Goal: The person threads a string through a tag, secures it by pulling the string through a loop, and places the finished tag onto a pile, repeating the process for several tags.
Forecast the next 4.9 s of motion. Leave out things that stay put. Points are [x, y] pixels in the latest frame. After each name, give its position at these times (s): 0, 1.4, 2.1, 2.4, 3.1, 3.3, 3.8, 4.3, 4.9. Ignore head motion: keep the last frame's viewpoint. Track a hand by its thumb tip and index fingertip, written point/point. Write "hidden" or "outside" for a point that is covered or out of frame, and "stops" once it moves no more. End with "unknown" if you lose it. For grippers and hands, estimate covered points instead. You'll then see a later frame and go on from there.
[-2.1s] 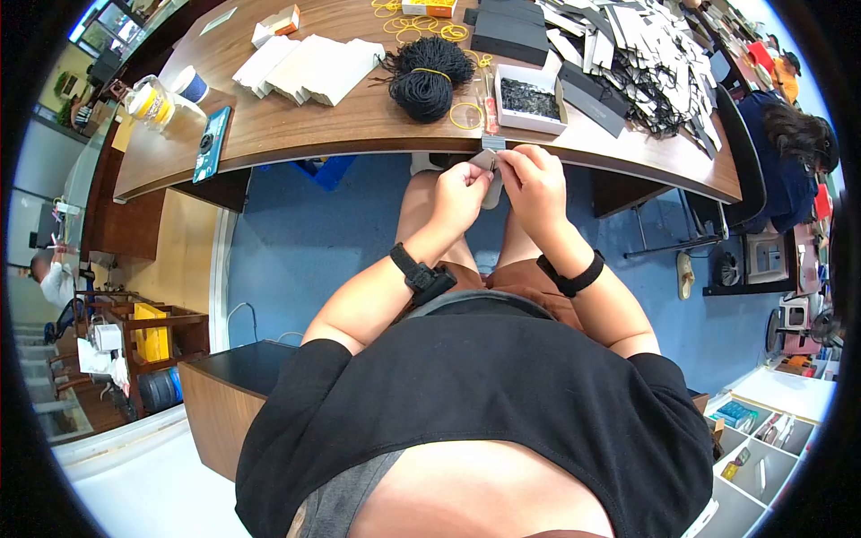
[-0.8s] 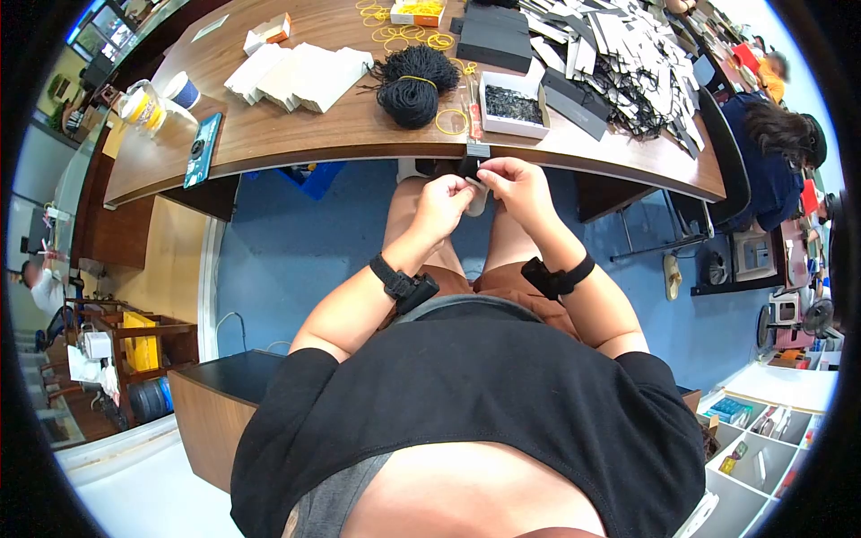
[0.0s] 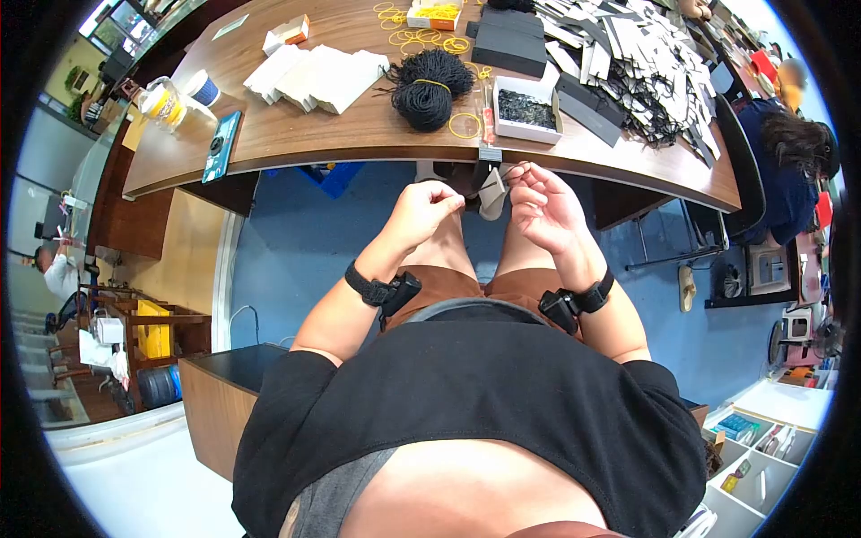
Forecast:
light gray paper tag: [492, 187] [495, 215] [570, 130] hidden hidden hidden hidden hidden hidden
light gray paper tag: hidden hidden hidden [469, 153] [483, 177] stops
black string: hidden hidden hidden hidden hidden [439, 109] [440, 133] [468, 184] [501, 181]
left hand: [462, 200]/[459, 205] [476, 208]/[485, 199] [335, 93]/[328, 90] [432, 157]/[430, 159] [476, 180]/[472, 177] [451, 162]/[448, 162] [417, 120]/[447, 134] [455, 142]/[473, 151] [495, 194]/[502, 204]
right hand: [534, 166]/[528, 165] [502, 194]/[505, 194] [581, 113]/[581, 98] [497, 178]/[494, 169] [489, 161]/[499, 163] [441, 116]/[442, 105] [444, 141]/[447, 140] [479, 214]/[480, 208] [514, 166]/[496, 175]

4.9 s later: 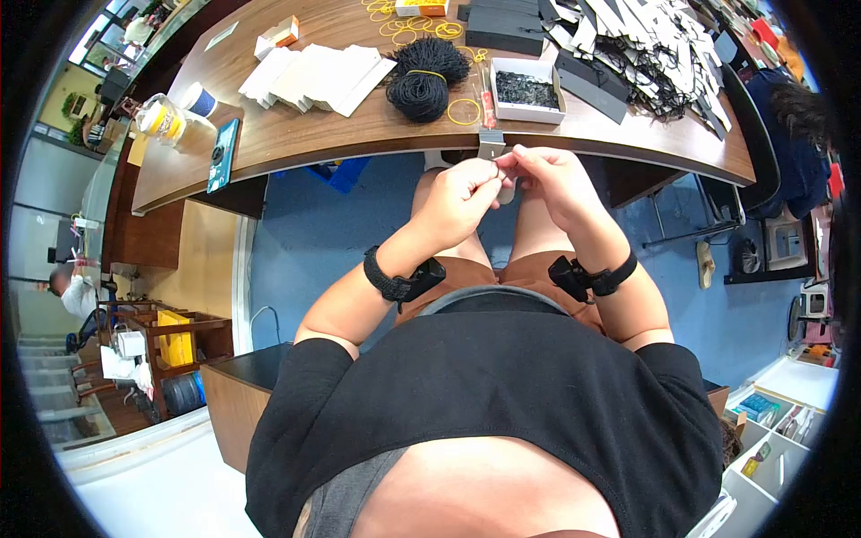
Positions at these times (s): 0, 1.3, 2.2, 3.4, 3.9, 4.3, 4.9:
black string: [503, 167] [505, 135] [484, 141] [489, 140] [492, 146] [484, 149] [494, 143]
left hand: [498, 181]/[506, 191] [500, 156]/[511, 151] [473, 149]/[479, 147] [478, 145]/[485, 141] [480, 151]/[488, 149] [474, 155]/[480, 153] [476, 148]/[477, 153]
right hand: [516, 150]/[498, 161] [506, 139]/[488, 129] [535, 85]/[534, 84] [509, 135]/[504, 160] [502, 142]/[497, 166] [488, 154]/[483, 153] [508, 146]/[508, 137]

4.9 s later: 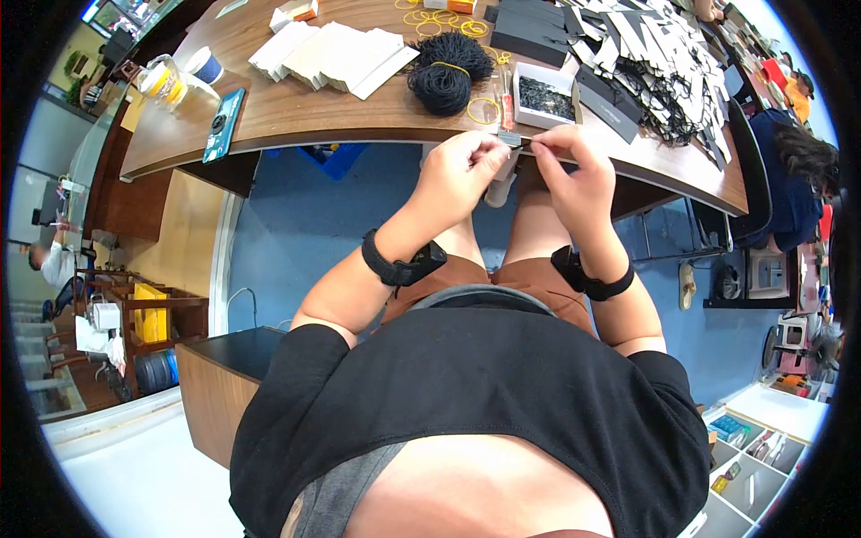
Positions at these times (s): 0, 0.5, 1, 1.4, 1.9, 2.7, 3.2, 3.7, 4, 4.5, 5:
black string: [521, 145] [512, 169] [506, 172] [516, 176] [507, 167] [517, 162] [535, 163] [520, 167] [484, 162] [513, 204] [506, 174]
left hand: [503, 148]/[501, 153] [506, 173]/[515, 179] [507, 180]/[506, 174] [515, 183]/[520, 178] [513, 177]/[511, 170] [512, 169]/[518, 168] [516, 175]/[519, 171] [516, 174]/[517, 169] [476, 161]/[475, 163] [491, 185]/[490, 192] [497, 163]/[493, 162]
right hand: [535, 151]/[537, 142] [522, 181]/[524, 171] [515, 177]/[515, 180] [533, 172]/[534, 192] [523, 172]/[526, 178] [523, 174]/[529, 162] [557, 159]/[553, 159] [528, 172]/[528, 161] [538, 189]/[538, 189] [503, 186]/[506, 183] [510, 164]/[507, 173]

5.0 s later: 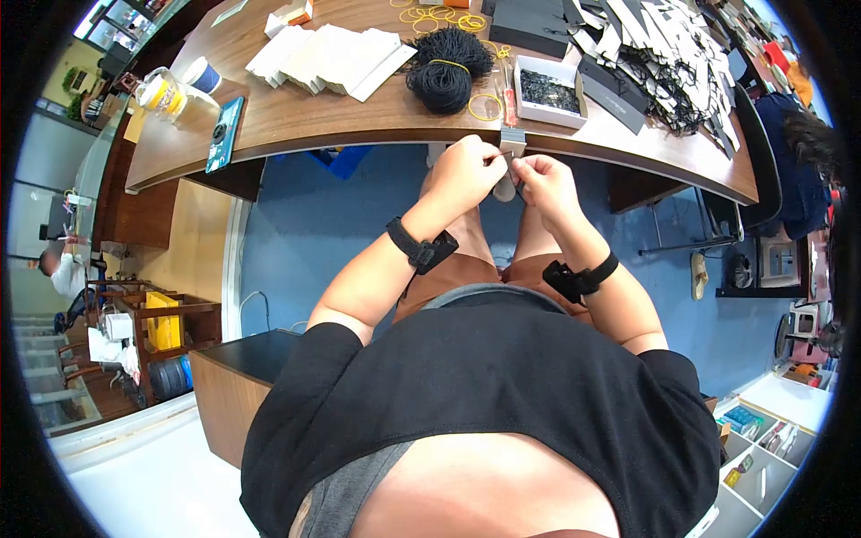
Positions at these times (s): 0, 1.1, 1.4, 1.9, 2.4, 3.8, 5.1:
light gray paper tag: [511, 152] [502, 162] [502, 161] [501, 165] [500, 167] [506, 173] [496, 194]
left hand: [501, 160]/[497, 160] [506, 177]/[506, 177] [507, 177]/[508, 176] [508, 176]/[509, 175] [508, 176]/[510, 174] [503, 178]/[507, 179] [502, 184]/[508, 191]
right hand: [515, 160]/[513, 170] [519, 160]/[518, 150] [518, 163]/[518, 148] [518, 173]/[518, 160] [519, 168]/[519, 149] [528, 155]/[524, 148] [517, 179]/[519, 174]

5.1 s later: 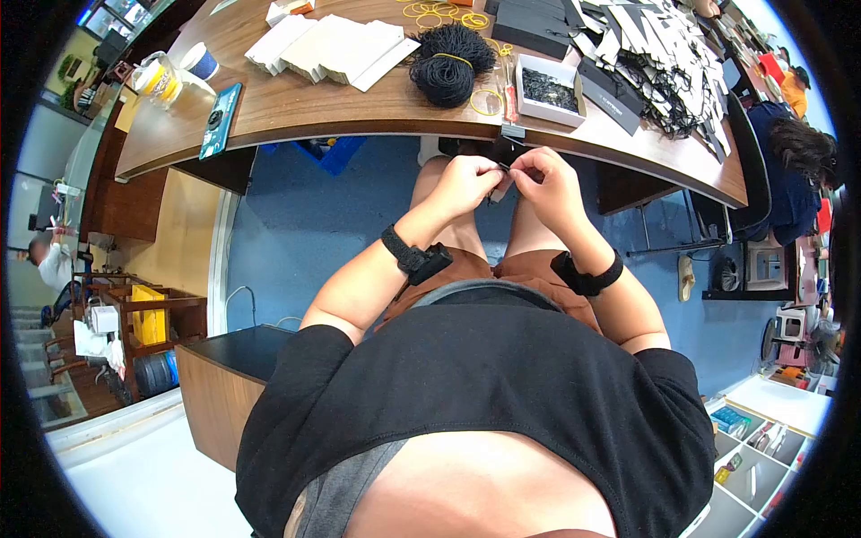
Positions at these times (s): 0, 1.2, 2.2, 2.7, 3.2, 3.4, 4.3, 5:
light gray paper tag: [502, 184] [474, 205] [494, 192] [463, 196] [489, 186] [501, 176] [506, 153] [509, 150]
black paper tag: [504, 151] [504, 151] [495, 147] [531, 169] [509, 171] hidden hidden hidden
black string: [506, 168] [473, 184] hidden hidden hidden hidden hidden hidden
left hand: [501, 178]/[507, 186] [466, 168]/[467, 176] [471, 178]/[471, 179] [463, 180]/[461, 181] [490, 170]/[488, 172] [500, 160]/[499, 161] [498, 148]/[491, 146] [485, 143]/[486, 148]
right hand: [517, 173]/[519, 169] [479, 193]/[480, 175] [491, 153]/[494, 145] [537, 165]/[541, 165] [510, 162]/[507, 163] [511, 163]/[511, 162] [593, 441]/[570, 456] [560, 183]/[532, 179]

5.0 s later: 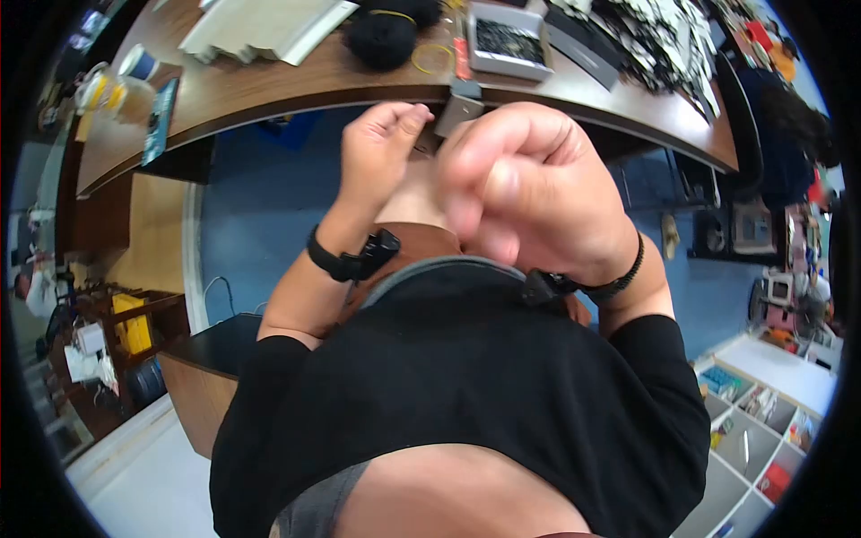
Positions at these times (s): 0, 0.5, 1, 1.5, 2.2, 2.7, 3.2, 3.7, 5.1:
light gray paper tag: [457, 116] [457, 116] [457, 116] [457, 116] [458, 112] [446, 137] [454, 134] [453, 144] [422, 195]
black string: hidden [417, 141] [433, 147] [465, 145] [466, 117] [459, 136] [459, 133] [461, 143] hidden
left hand: [424, 108]/[428, 114] [409, 95]/[431, 108] [421, 101]/[440, 114] [458, 150]/[455, 147] [458, 126]/[456, 123] [455, 143]/[458, 143] [453, 144]/[457, 144] [451, 157]/[455, 161] [450, 171]/[458, 179]
right hand: [491, 174]/[443, 171] [515, 107]/[488, 121] [447, 155]/[437, 143] [473, 130]/[465, 144] [474, 105]/[485, 100] [469, 136]/[471, 127] [475, 125]/[478, 114] [468, 119]/[469, 118] [518, 98]/[505, 79]

